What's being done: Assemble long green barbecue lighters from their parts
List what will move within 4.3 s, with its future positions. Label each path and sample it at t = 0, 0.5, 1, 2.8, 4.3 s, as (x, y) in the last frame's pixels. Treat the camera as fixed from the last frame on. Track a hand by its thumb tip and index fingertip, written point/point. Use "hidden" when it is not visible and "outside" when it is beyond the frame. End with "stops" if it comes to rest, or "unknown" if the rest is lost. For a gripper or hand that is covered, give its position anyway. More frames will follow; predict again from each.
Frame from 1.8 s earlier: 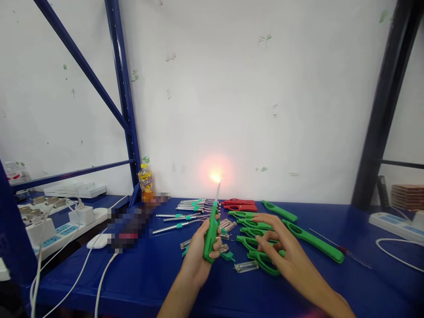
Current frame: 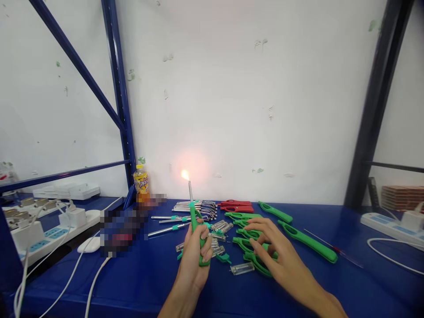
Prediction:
assembled green barbecue lighter: (195, 227) (196, 228) (200, 230) (266, 251) (363, 253)
left hand: (210, 223)/(200, 222) (209, 226)/(200, 222) (214, 226)/(205, 223) (266, 272)/(245, 244) (226, 269)/(225, 255)
right hand: (252, 238)/(243, 231) (252, 238)/(243, 233) (251, 239)/(242, 234) (254, 264)/(247, 263) (317, 257)/(318, 248)

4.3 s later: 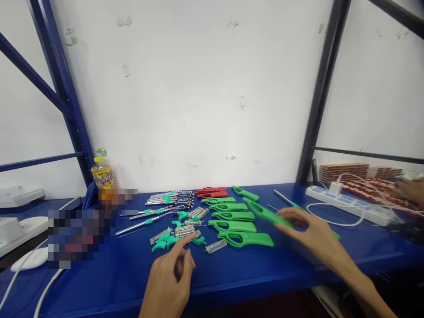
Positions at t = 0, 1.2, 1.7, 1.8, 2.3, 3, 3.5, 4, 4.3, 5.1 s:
green lighter shell half, open side: (271, 216) (218, 263) (222, 260) (221, 260) (241, 266) (236, 268) (238, 269) (239, 269) (239, 268) (240, 265)
metal nozzle tube with teal collar: (149, 221) (149, 221) (149, 221) (149, 221) (147, 224) (183, 257) (190, 273) (192, 270) (192, 273) (193, 269)
left hand: (199, 252)/(199, 239) (196, 242)/(198, 255) (203, 246)/(203, 259) (195, 242)/(196, 253) (158, 223)/(156, 214) (186, 253)/(192, 255) (197, 272)/(207, 270) (199, 269)/(209, 271) (199, 271)/(211, 274) (197, 273)/(210, 263)
right hand: (274, 225)/(275, 218) (276, 222)/(277, 222) (225, 279)/(214, 249) (224, 273)/(213, 248) (242, 274)/(231, 256) (242, 269)/(229, 259) (242, 273)/(230, 261) (242, 272)/(230, 261) (243, 272)/(233, 248) (243, 269)/(242, 273)

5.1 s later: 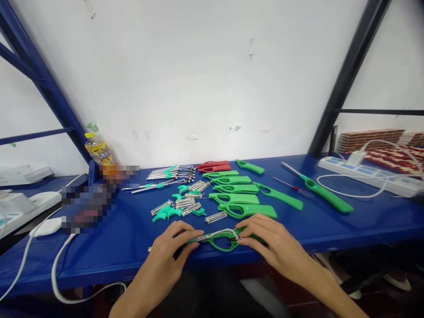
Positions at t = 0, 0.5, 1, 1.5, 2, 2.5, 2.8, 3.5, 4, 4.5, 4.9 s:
teal trigger with igniter: (199, 212) (199, 212) (199, 212) (201, 215) (213, 233) (223, 237) (225, 236) (228, 237) (229, 235) stops
left hand: (195, 244)/(208, 236) (194, 238)/(205, 238) (193, 236)/(205, 228) (194, 214)/(197, 215) (205, 231)/(223, 232) (204, 237)/(221, 232) (201, 237)/(222, 228) (215, 232)/(226, 232) (205, 232)/(224, 229) (206, 235)/(225, 230) (224, 238)/(228, 233)

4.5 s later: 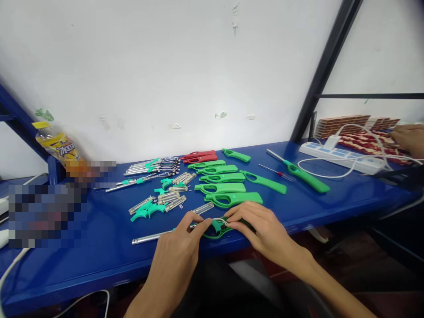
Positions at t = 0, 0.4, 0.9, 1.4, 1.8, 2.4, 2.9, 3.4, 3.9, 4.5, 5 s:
left hand: (190, 228)/(211, 220) (209, 229)/(213, 223) (214, 230)/(215, 223) (214, 230)/(215, 224) (215, 230)/(215, 223) (219, 231)/(217, 223) (212, 230)/(217, 221) (218, 234)/(217, 223) (213, 230)/(215, 223) (213, 242)/(217, 224) (211, 243)/(216, 226)
right hand: (229, 224)/(228, 227) (230, 227)/(228, 228) (229, 225)/(227, 229) (231, 225)/(225, 228) (230, 227)/(228, 230) (230, 220)/(232, 227) (231, 222)/(231, 228) (230, 224)/(229, 229) (231, 231)/(226, 232) (236, 239)/(223, 233) (237, 239)/(222, 235)

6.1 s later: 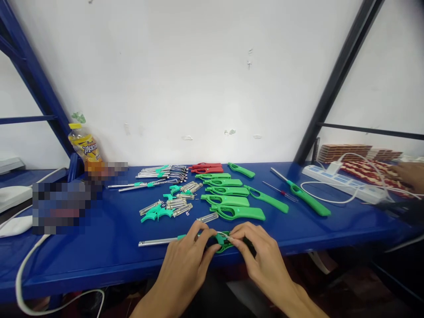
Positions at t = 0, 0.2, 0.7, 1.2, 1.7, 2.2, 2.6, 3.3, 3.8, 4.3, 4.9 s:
right hand: (234, 235)/(232, 246) (235, 237)/(231, 246) (233, 237)/(233, 248) (233, 236)/(233, 246) (234, 237)/(230, 247) (237, 240)/(226, 242) (235, 233)/(226, 232) (236, 228)/(228, 233) (230, 226)/(231, 230) (219, 219)/(221, 222) (219, 217)/(218, 219)

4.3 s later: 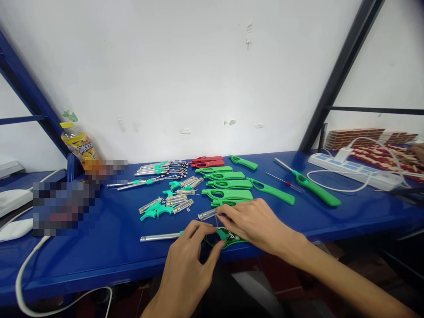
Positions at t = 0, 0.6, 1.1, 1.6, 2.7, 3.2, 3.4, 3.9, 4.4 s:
left hand: (218, 239)/(219, 235) (217, 239)/(219, 234) (216, 239)/(219, 229) (217, 240)/(220, 234) (214, 235)/(217, 226) (175, 202)/(182, 201) (181, 206)/(189, 208) (186, 207)/(190, 212) (184, 208)/(186, 211)
right hand: (220, 215)/(223, 217) (221, 213)/(220, 215) (221, 219)/(217, 222) (220, 223)/(217, 227) (230, 198)/(225, 201) (230, 185)/(228, 186) (208, 213)/(203, 212) (203, 216)/(203, 215) (204, 210)/(202, 209)

